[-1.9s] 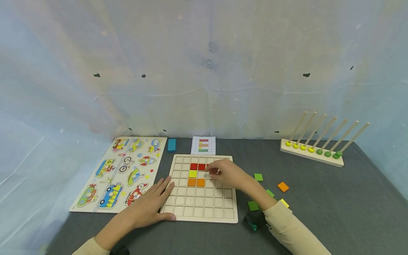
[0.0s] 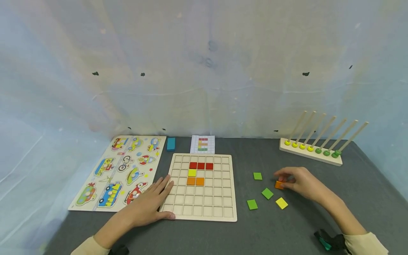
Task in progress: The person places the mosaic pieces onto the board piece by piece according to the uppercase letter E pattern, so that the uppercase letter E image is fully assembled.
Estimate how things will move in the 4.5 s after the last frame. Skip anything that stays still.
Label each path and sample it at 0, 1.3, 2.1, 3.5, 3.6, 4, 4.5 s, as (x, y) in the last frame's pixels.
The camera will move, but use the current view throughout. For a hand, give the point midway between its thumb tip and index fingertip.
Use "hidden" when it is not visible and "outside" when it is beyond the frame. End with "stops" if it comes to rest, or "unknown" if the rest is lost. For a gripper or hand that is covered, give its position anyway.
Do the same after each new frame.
orange square tile: (279, 185) (237, 177) (213, 179) (209, 182) stops
right hand: (275, 182) (232, 175) (208, 176) (231, 182) (242, 182) (272, 191) (275, 203)

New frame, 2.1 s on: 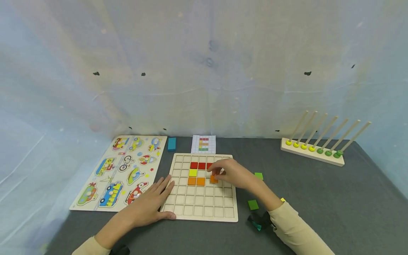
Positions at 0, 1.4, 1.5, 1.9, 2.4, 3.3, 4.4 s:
yellow square tile: (283, 200) (283, 200) (283, 200) (283, 200) (282, 203) (279, 199) (222, 190)
right hand: (209, 176) (232, 182) (243, 183) (273, 191) (276, 203) (270, 197) (217, 187)

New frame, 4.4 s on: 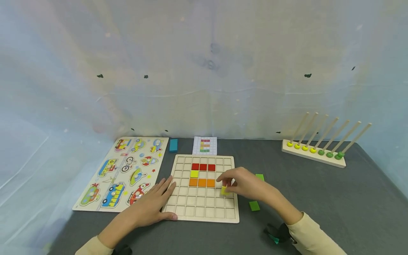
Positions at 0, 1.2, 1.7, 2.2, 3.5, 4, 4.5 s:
yellow square tile: (224, 191) (192, 190) stops
green square tile: (259, 177) (259, 177) (259, 177) (259, 177) (260, 180) (256, 184) (233, 182)
right hand: (219, 188) (185, 187) (186, 188) (190, 186) (254, 180) (250, 181) (228, 179)

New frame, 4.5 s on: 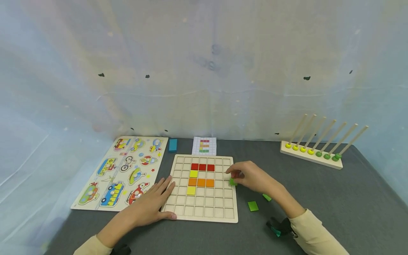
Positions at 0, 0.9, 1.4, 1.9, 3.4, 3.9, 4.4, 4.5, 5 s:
green square tile: (233, 182) (200, 195) (190, 200) stops
green square tile: (253, 206) (253, 206) (253, 206) (253, 206) (253, 205) (253, 204) (239, 197) (235, 196) (217, 194)
right hand: (227, 179) (192, 192) (183, 198) (182, 199) (248, 208) (246, 203) (233, 195) (229, 194) (210, 191)

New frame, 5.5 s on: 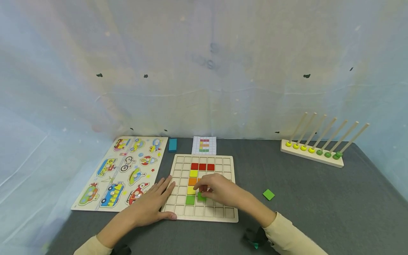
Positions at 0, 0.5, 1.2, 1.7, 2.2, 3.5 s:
green square tile: (268, 195) (268, 195) (268, 195) (268, 195) (271, 195) (222, 198)
right hand: (195, 195) (193, 197) (209, 192) (255, 192) (264, 195) (217, 193)

